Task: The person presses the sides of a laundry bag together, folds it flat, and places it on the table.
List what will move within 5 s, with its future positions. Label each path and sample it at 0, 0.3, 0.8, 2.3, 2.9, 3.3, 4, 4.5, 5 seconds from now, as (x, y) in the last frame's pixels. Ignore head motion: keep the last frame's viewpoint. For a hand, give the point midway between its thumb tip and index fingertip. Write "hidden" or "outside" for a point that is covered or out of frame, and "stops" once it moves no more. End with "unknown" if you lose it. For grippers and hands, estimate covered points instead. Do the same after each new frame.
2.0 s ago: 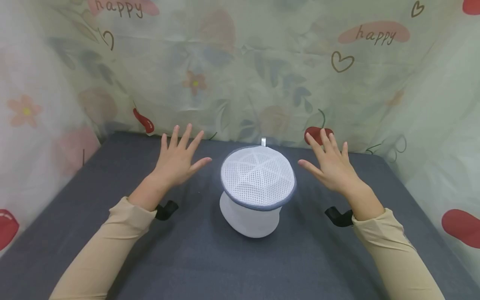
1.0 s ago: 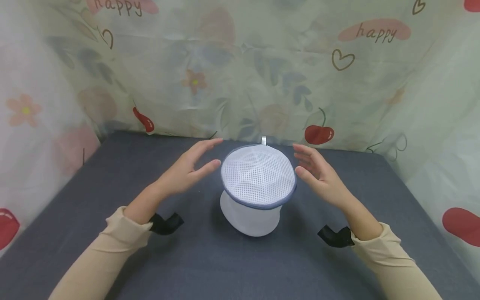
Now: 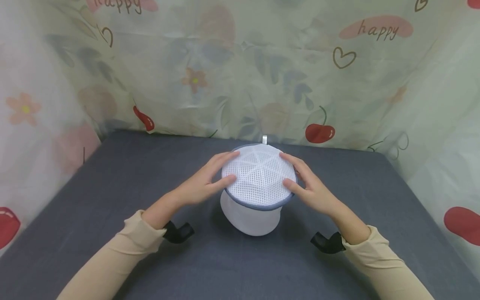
right hand: (279, 168) (280, 168) (279, 169) (276, 174) (276, 176) (275, 176) stops

